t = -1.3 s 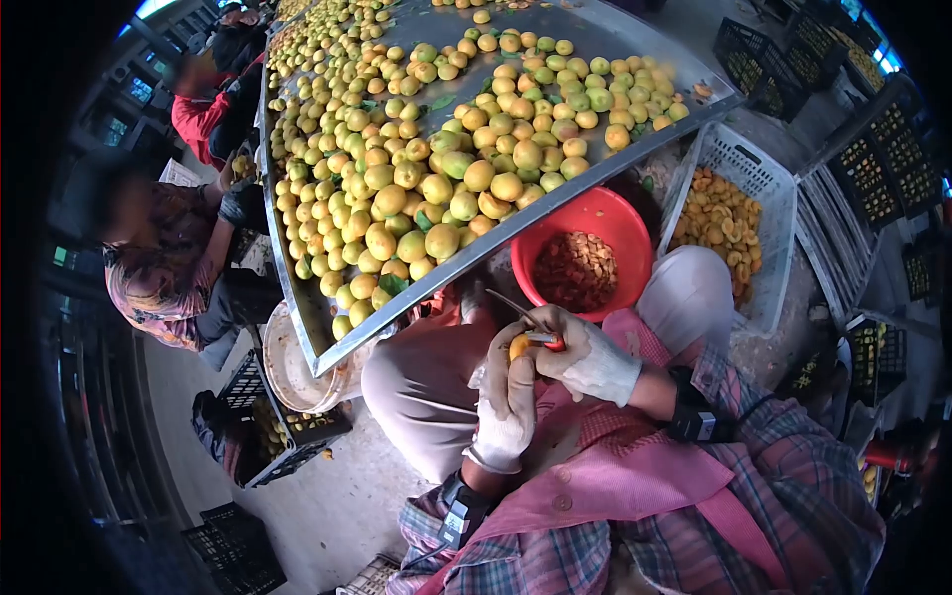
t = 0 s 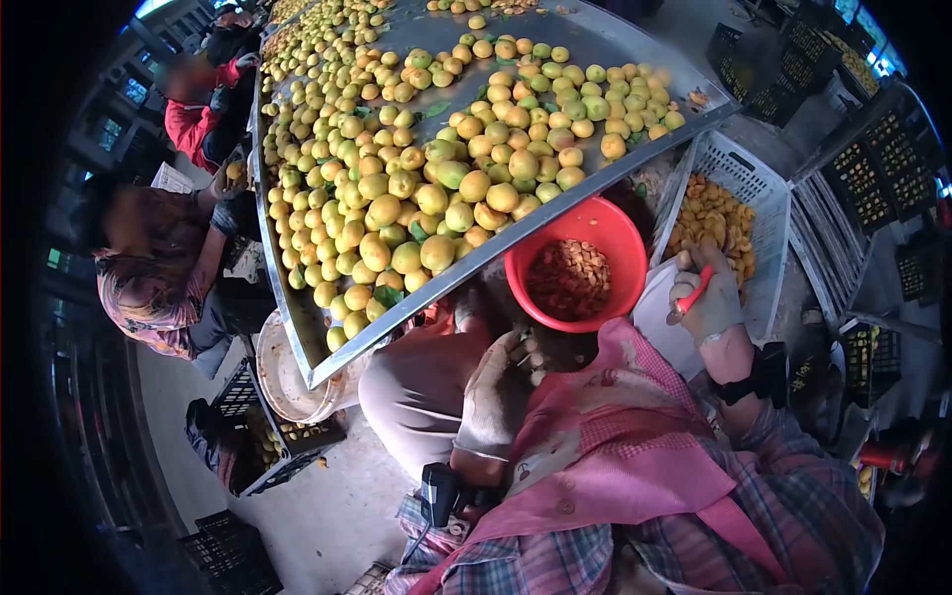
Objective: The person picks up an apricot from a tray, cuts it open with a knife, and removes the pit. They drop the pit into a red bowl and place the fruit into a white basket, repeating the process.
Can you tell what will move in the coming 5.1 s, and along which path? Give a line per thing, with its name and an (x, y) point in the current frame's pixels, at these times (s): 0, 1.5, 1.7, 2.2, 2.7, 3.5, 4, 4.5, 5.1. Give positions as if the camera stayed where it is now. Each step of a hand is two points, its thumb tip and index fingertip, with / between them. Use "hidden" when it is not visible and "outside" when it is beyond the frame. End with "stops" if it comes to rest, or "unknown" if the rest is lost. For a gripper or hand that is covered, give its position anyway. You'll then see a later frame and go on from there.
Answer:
curved knife with red handle: (702, 271) (367, 225) (406, 278) (503, 294) (519, 317) (560, 283) (535, 312) (526, 315) (526, 360)
yellow-green apricot: hidden (363, 242) (393, 292) (481, 321) (503, 336) (534, 317) (508, 342) (488, 357) (489, 362)
left hand: (497, 347)/(517, 333) (419, 352)/(435, 337) (406, 350)/(409, 326) (467, 352)/(467, 345) (488, 359)/(490, 362) (509, 366)/(501, 351) (474, 363)/(513, 342) (474, 372)/(495, 340) (481, 383)/(504, 343)
right hand: (700, 241)/(686, 244) (370, 257)/(358, 220) (405, 313)/(385, 268) (495, 349)/(479, 299) (511, 360)/(499, 313) (540, 340)/(525, 295) (524, 368)/(500, 311) (521, 340)/(500, 311) (525, 379)/(510, 330)

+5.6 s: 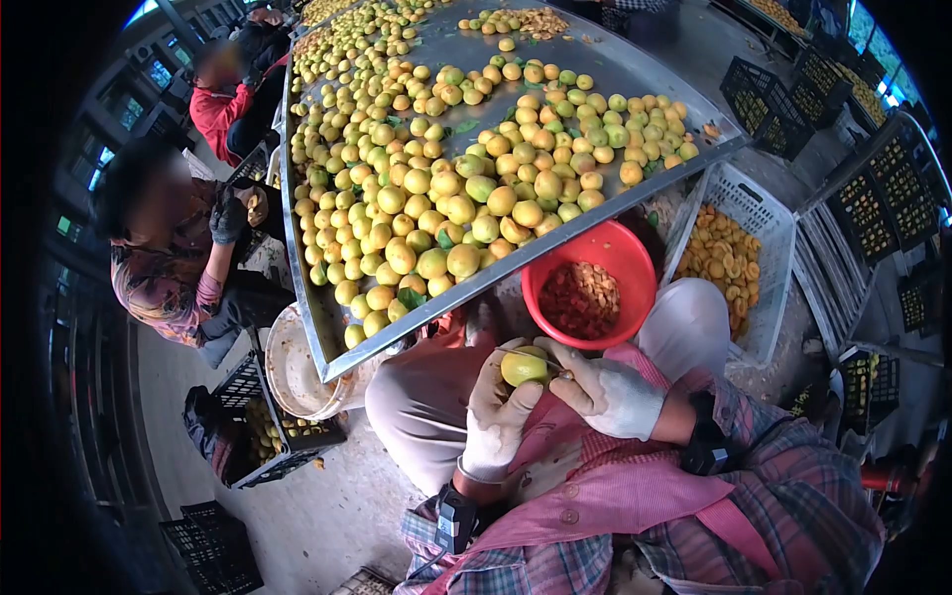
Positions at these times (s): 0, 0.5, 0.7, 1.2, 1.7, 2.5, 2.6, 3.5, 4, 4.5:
curved knife with red handle: (556, 369) (558, 370) (566, 370) (570, 370) (566, 373) (555, 365) (557, 366) (575, 383) (583, 395) (640, 321)
yellow-green apricot: (524, 367) (523, 363) (534, 367) (538, 365) (534, 363) (527, 353) (527, 356) (544, 373) (551, 390) (542, 381)
yellow apricot half: hidden hidden hidden hidden hidden hidden hidden hidden (565, 379) (626, 302)
left hand: (532, 385)/(525, 343) (518, 378)/(535, 346) (550, 381)/(533, 346) (559, 380)/(532, 346) (552, 370)/(531, 341) (545, 364)/(524, 340) (554, 364)/(522, 338) (568, 380)/(548, 356) (567, 402)/(555, 366) (542, 398)/(542, 355)
right hand: (553, 384)/(547, 335) (560, 387)/(545, 329) (559, 387)/(545, 331) (563, 387)/(550, 333) (560, 387)/(550, 328) (556, 377)/(545, 319) (556, 378)/(544, 321) (560, 396)/(528, 343) (566, 413)/(540, 366) (617, 328)/(612, 282)

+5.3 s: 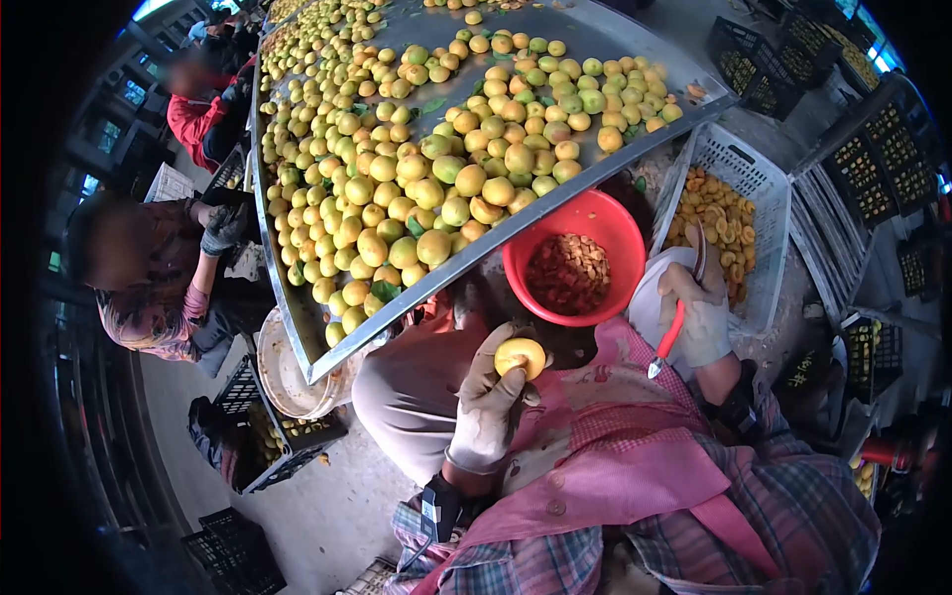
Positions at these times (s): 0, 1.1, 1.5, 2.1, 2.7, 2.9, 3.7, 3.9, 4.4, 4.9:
curved knife with red handle: (689, 290) (589, 331) (561, 321) (592, 295) (552, 323) (547, 350) (611, 275) (561, 307) (536, 326) (575, 284)
yellow-green apricot: (519, 358) (524, 373) (532, 385) (553, 396) (548, 408) (552, 420) (544, 397) (512, 374) (514, 366) (512, 354)
left hand: (524, 373)/(509, 328) (555, 374)/(536, 354) (563, 388)/(548, 365) (569, 387)/(572, 373) (552, 400)/(532, 366) (543, 397)/(543, 384) (524, 360)/(555, 374) (471, 353)/(520, 349) (486, 350)/(515, 345) (490, 347)/(505, 330)
right hand: (675, 267)/(687, 230) (528, 368)/(521, 341) (520, 377)/(510, 349) (544, 313)/(559, 342) (508, 338)/(504, 345) (507, 401)/(497, 382) (571, 273)/(576, 319) (539, 314)/(544, 322) (522, 355)/(513, 335) (551, 301)/(552, 281)

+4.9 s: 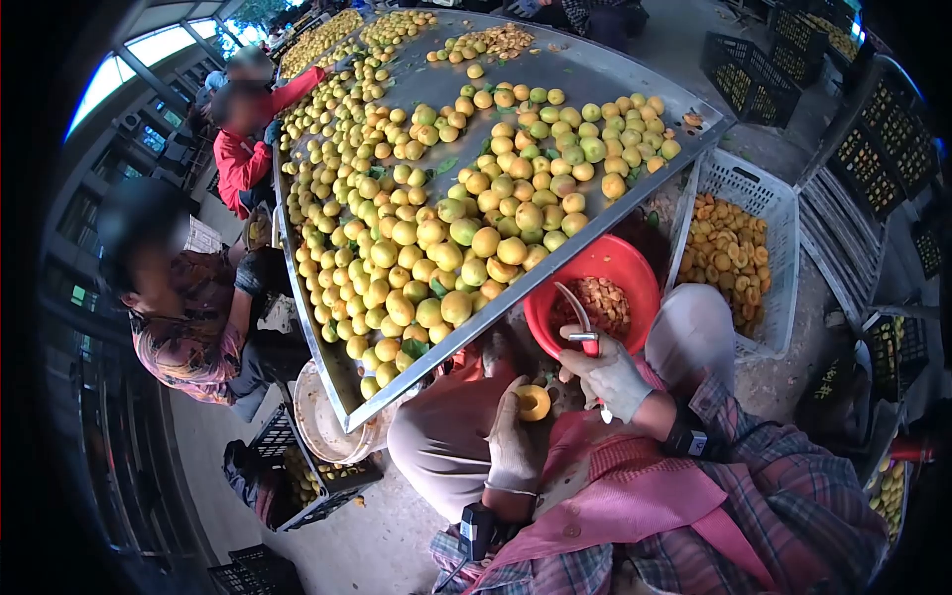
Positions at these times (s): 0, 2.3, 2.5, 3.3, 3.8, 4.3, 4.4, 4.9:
curved knife with red handle: (585, 335) hidden hidden (602, 347) (599, 341) (570, 350) (565, 347) (544, 395)
yellow-orange apricot: hidden hidden hidden (583, 385) (579, 378) (562, 385) (547, 384) (508, 389)

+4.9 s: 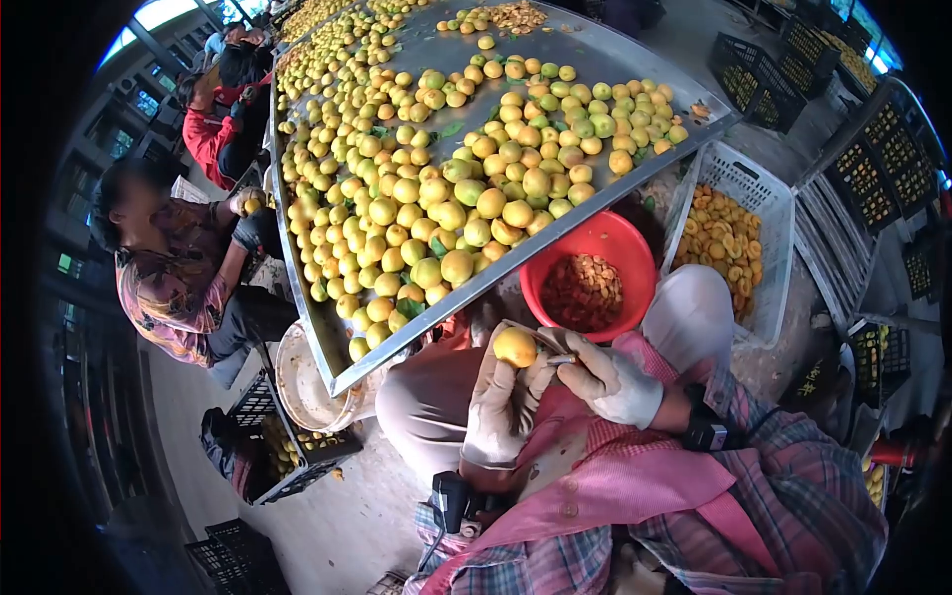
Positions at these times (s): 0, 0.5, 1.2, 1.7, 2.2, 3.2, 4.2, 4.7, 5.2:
curved knife with red handle: (553, 356) (552, 363) (556, 356) (562, 351) (559, 350) (572, 357) (568, 350) (572, 360) (591, 333)
yellow-orange apricot: (515, 348) (523, 351) (542, 342) (556, 344) (545, 343) (532, 344) (546, 368) (547, 376) (564, 367)
left hand: (500, 363)/(508, 330) (509, 363)/(528, 340) (529, 353)/(550, 351) (560, 354)/(564, 352) (553, 353)/(548, 340) (512, 364)/(532, 325) (540, 396)/(552, 338) (547, 391)/(551, 357) (578, 386)/(562, 348)
right hand: (560, 371)/(546, 337) (558, 386)/(554, 334) (560, 381)/(561, 333) (566, 380)/(561, 335) (572, 378)/(561, 334) (578, 374)/(556, 326) (574, 367)/(550, 310) (569, 391)/(549, 337) (594, 351)/(572, 358)

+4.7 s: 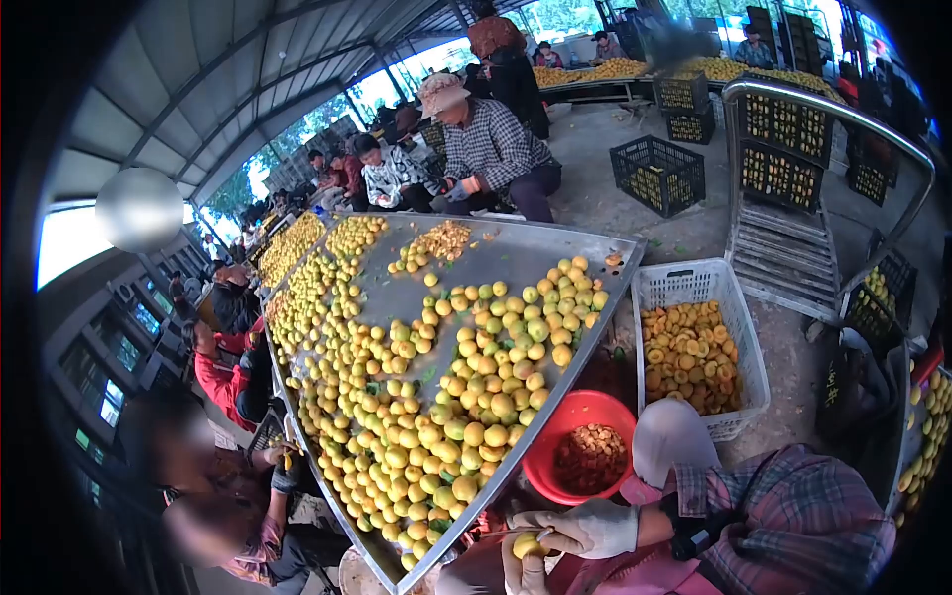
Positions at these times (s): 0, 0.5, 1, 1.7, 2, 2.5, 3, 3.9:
curved knife with red handle: (541, 531) (551, 510) (566, 515) (537, 541) (542, 542) (549, 540) stops
yellow-orange apricot: (528, 546) (542, 536) (555, 540) (509, 551) (504, 552) (512, 548) stops
left hand: (530, 554)/(529, 533) (557, 545)/(542, 524) (567, 548)/(543, 527) (501, 569)/(516, 534) (497, 570)/(518, 539) (513, 562)/(519, 528) (514, 561)/(520, 528) (534, 554)/(519, 534)
right hand: (546, 550)/(522, 522) (552, 521)/(549, 528) (575, 508)/(589, 539) (542, 526)/(571, 558) (551, 548)/(526, 517) (552, 551)/(537, 521) (550, 554)/(534, 524) (553, 553)/(545, 529)

